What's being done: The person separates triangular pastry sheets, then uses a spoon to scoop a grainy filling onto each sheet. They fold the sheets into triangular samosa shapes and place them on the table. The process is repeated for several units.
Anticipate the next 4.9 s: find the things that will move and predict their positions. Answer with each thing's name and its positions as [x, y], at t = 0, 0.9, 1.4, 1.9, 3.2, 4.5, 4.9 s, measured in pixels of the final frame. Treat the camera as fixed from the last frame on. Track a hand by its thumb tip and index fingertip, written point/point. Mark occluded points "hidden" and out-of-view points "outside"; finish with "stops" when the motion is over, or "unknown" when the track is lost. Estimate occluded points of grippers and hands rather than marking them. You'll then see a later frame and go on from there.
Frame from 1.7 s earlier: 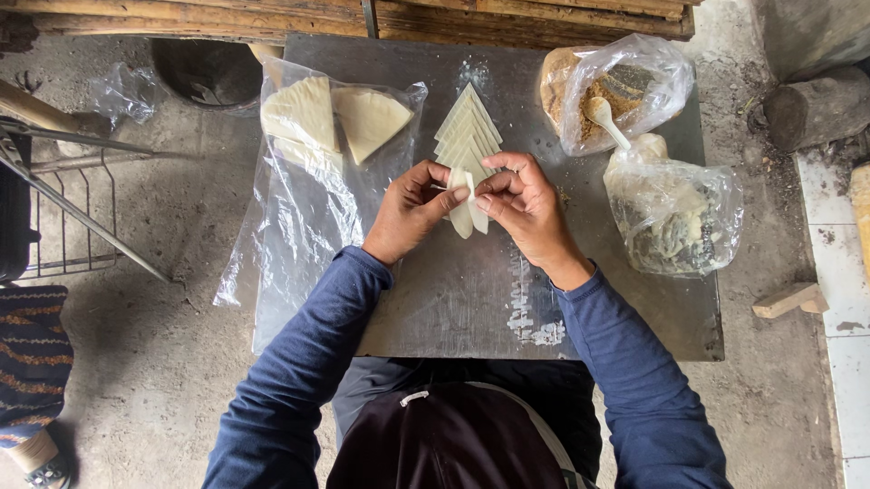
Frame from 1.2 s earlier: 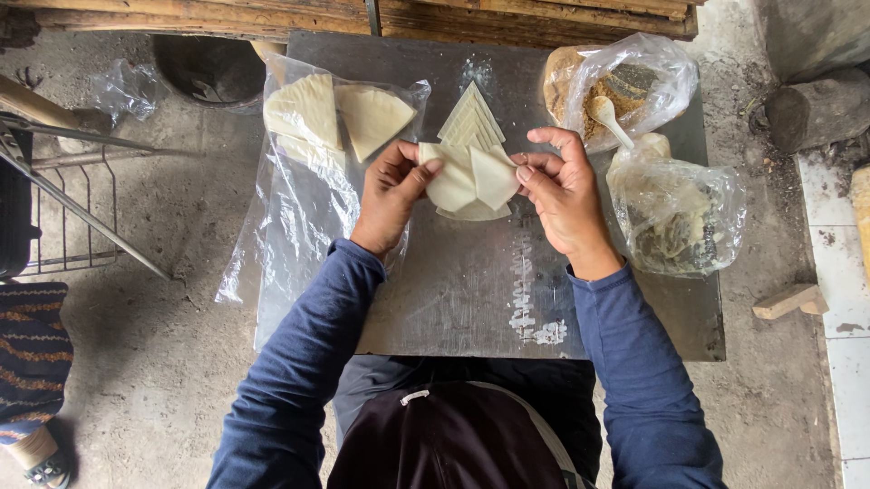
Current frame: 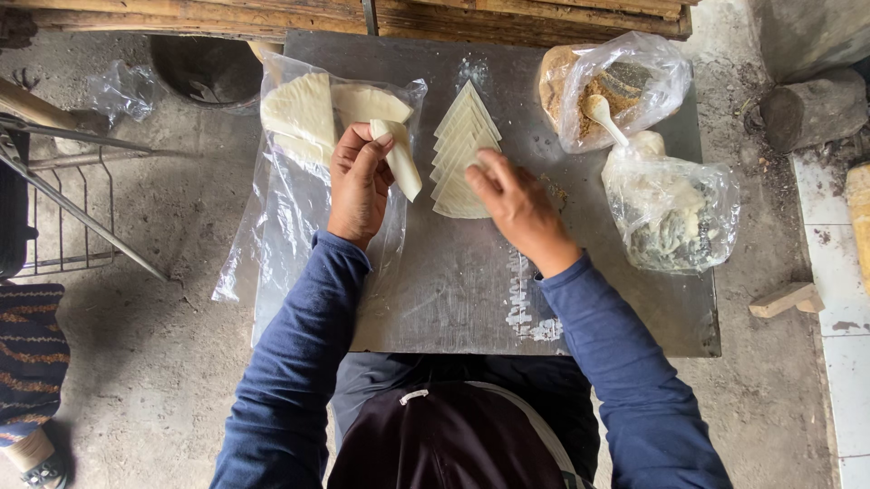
triangular pastry sheet: [400, 160] [405, 160] [407, 161] [455, 181] [433, 207] [399, 263] [401, 261]
triangular pastry sheet: [461, 192] [462, 191] [461, 193] [448, 218] hidden hidden hidden
triangular pastry sheet: hidden hidden hidden hidden [493, 190] [461, 211] [461, 217]
left hand: [384, 137]/[384, 136] [388, 137]/[386, 138] [393, 139]/[391, 139] [435, 165]/[448, 160] [403, 197]/[403, 195] [368, 261]/[369, 255] [373, 260]/[373, 253]
right hand: [492, 180]/[480, 164] [472, 216]/[467, 204] [465, 224]/[459, 212] [466, 201]/[480, 177] [521, 180]/[518, 169] [465, 240]/[456, 227] [459, 247]/[455, 222]

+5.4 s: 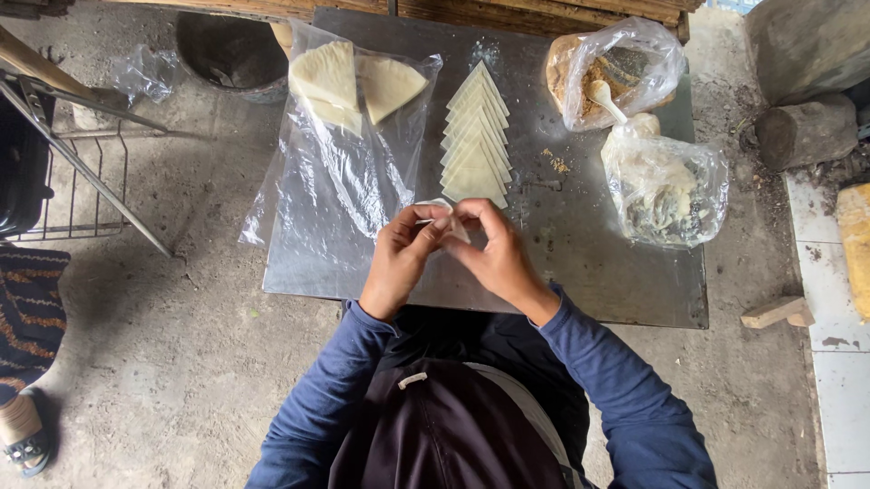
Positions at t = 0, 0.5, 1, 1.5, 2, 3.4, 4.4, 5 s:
triangular pastry sheet: [446, 221] [498, 202] [467, 182] [471, 182] [477, 193] stops
left hand: [437, 222]/[443, 215] [432, 216]/[427, 203] [441, 223]/[440, 203] [438, 221]/[439, 204] [436, 221]/[438, 204] [458, 163]/[452, 135] stops
right hand: [445, 240]/[455, 215] [514, 193]/[508, 188] [482, 194]/[475, 182] [469, 212]/[463, 198] [469, 219]/[460, 204] [634, 206]/[621, 186] [692, 212]/[677, 189] [692, 220]/[674, 200]

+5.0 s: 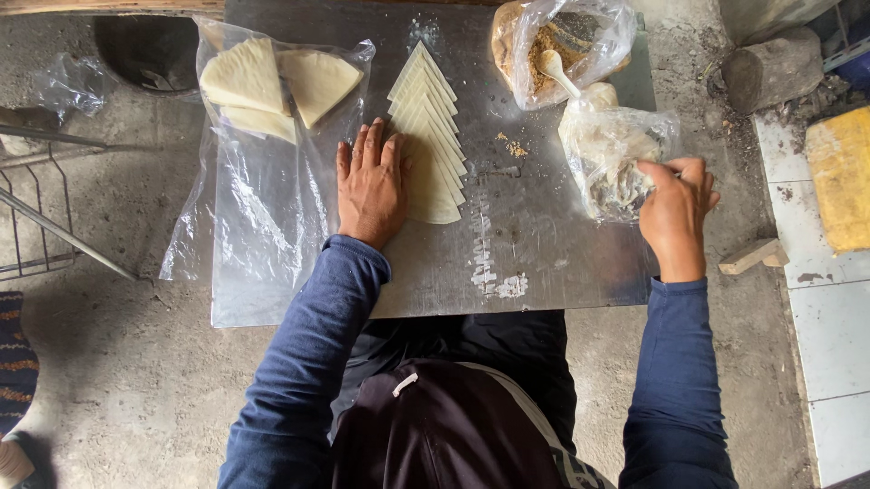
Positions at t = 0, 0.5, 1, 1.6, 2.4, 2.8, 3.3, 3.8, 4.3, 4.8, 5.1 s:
right hand: [659, 193]/[640, 174] [536, 203]/[512, 189] [454, 182]/[424, 159] [471, 160]/[427, 148] [470, 117]/[418, 113] [487, 119]/[440, 86] [677, 207]/[652, 181] [665, 208]/[646, 185] [661, 194]/[636, 192] [446, 155]/[425, 122] [466, 151]/[426, 124]

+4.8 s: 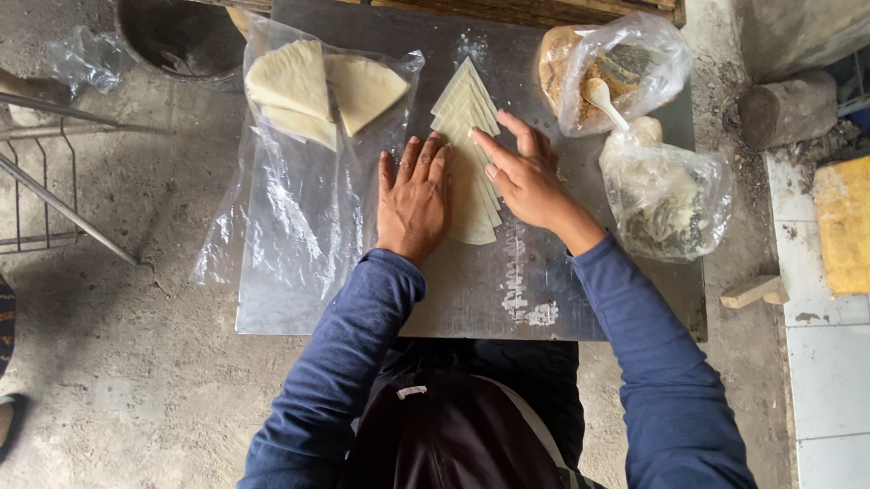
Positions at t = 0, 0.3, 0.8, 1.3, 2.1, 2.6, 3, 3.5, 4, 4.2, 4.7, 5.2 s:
triangular pastry sheet: [469, 216] [469, 216] [469, 216] [469, 216] [469, 216] [469, 216] [469, 216] [469, 216] [469, 216] [469, 216] [458, 207] [507, 165]
left hand: [445, 178]/[442, 144] [445, 181]/[443, 146] [449, 178]/[445, 146] [448, 179]/[446, 147] [450, 180]/[446, 146] [453, 180]/[447, 148] [451, 180]/[446, 147] [450, 179]/[446, 147] [450, 177]/[444, 141] [450, 180]/[444, 143] [444, 168]/[449, 136] [455, 221]/[458, 200]
right hand: [492, 171]/[476, 135] [508, 166]/[471, 135] [526, 144]/[479, 124] [516, 125]/[465, 109] [519, 96]/[475, 68] [496, 86]/[483, 61] [496, 85]/[471, 63] [523, 105]/[486, 87] [513, 207]/[501, 176] [478, 252]/[471, 217] [473, 230]/[471, 204] [527, 161]/[545, 131]

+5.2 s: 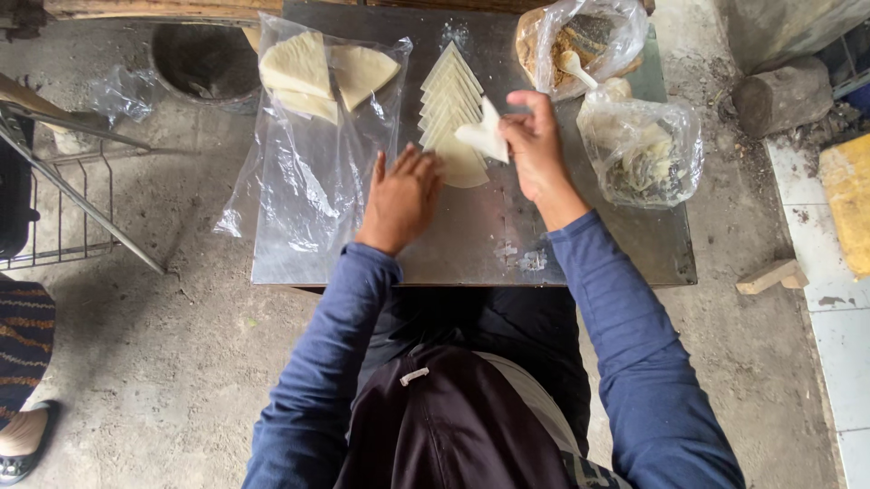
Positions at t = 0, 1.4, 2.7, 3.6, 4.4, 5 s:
triangular pastry sheet: [485, 134] [489, 214] stops
white plastic spoon: [578, 71] [572, 64] [588, 57] [519, 200] [513, 207] [507, 203]
left hand: [437, 174]/[439, 157] [470, 213]/[461, 203] [468, 219]/[462, 207] stops
right hand: [500, 125]/[513, 97] [580, 83]/[590, 58] [616, 57]/[607, 57] [552, 208]/[549, 203] [538, 232]/[534, 228] [532, 231]/[530, 225]

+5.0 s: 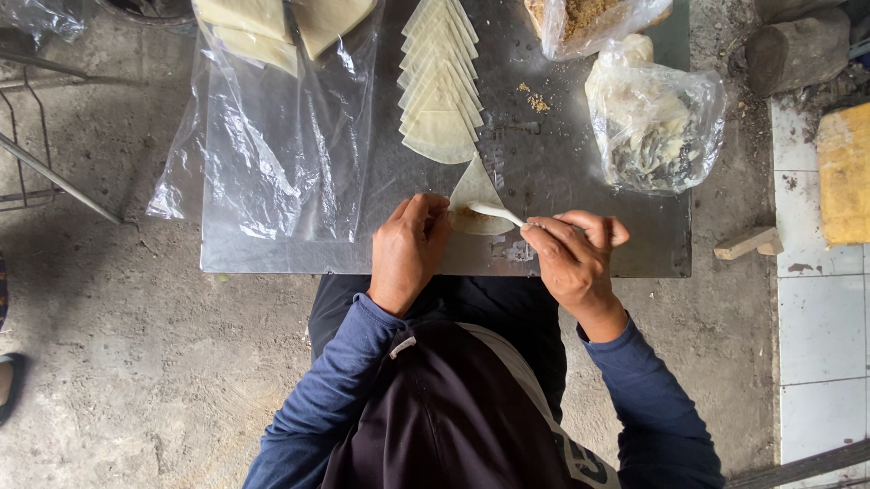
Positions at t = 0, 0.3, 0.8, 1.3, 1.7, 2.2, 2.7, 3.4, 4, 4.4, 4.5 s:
triangular pastry sheet: [477, 202] [477, 202] [477, 202] [475, 207] [475, 197] [471, 191] [473, 188] stops
white plastic spoon: [500, 213] [573, 138] [591, 7] stops
left hand: [447, 214]/[441, 202] [449, 215]/[442, 205] [450, 217]/[443, 210] [451, 223]/[452, 210] [456, 224]/[464, 209] [464, 221]/[466, 205] [459, 228]/[469, 210] [463, 231]/[466, 212] [468, 225]/[467, 206] [463, 204]/[462, 192] [462, 202]/[463, 190]
right hand: [526, 235]/[523, 230] [610, 168]/[602, 164] [607, 72]/[609, 17] [512, 247]/[516, 225] [510, 233]/[505, 216] [492, 222]/[491, 201] [486, 227]/[482, 213] [481, 243]/[481, 216] [485, 219]/[482, 205] [487, 204]/[482, 194] [487, 204]/[482, 193]

